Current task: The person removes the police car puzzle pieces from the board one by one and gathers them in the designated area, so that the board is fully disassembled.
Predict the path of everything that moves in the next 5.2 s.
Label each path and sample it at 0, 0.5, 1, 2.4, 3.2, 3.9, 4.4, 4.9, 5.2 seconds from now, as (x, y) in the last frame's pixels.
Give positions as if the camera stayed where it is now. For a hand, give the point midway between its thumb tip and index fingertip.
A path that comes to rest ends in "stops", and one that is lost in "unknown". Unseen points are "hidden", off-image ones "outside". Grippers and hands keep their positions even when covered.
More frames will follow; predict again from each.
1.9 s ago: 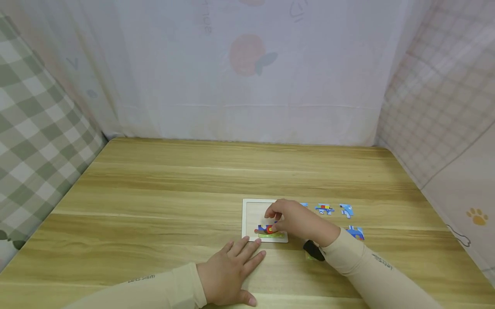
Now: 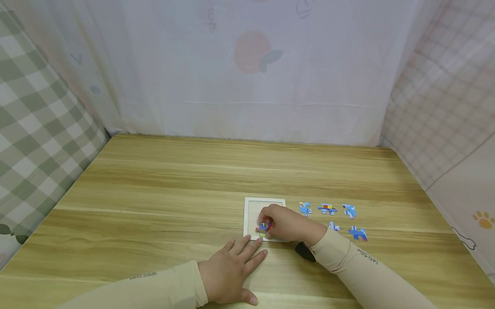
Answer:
red and blue puzzle piece with green edge: (264, 228) (264, 229) (270, 219) (334, 243) (339, 254) stops
right hand: (270, 234) (269, 231) (274, 220) (335, 242) (342, 255) (341, 257) (340, 257) (340, 252) (331, 243)

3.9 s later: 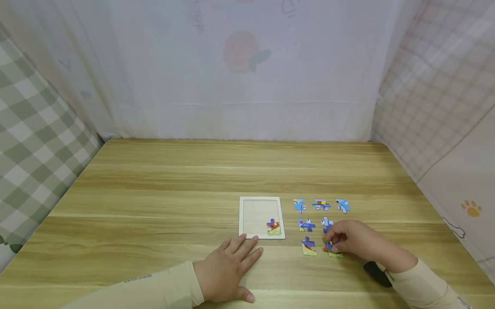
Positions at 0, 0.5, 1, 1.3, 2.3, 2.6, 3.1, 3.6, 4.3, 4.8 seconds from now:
corner puzzle piece with blue tab and red wheel: (273, 227) (273, 227) (273, 227) (273, 227) (273, 227) (273, 227) (273, 226) (275, 225) (279, 223) (313, 212)
right hand: (335, 251) (335, 251) (334, 246) (325, 237) (287, 223) (278, 226) (277, 230) (279, 232) (283, 227) (314, 216)

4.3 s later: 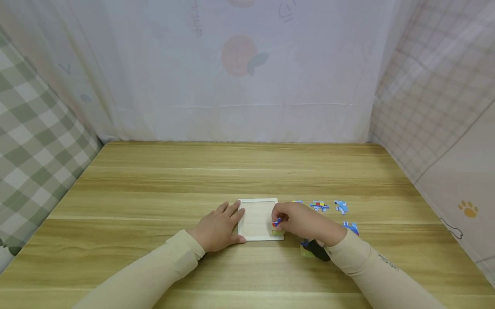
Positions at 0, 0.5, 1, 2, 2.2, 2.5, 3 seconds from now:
corner puzzle piece with blue tab and red wheel: (278, 225) (311, 213) (338, 226) (359, 249) stops
right hand: (281, 229) (312, 217) (340, 227) (362, 251) stops

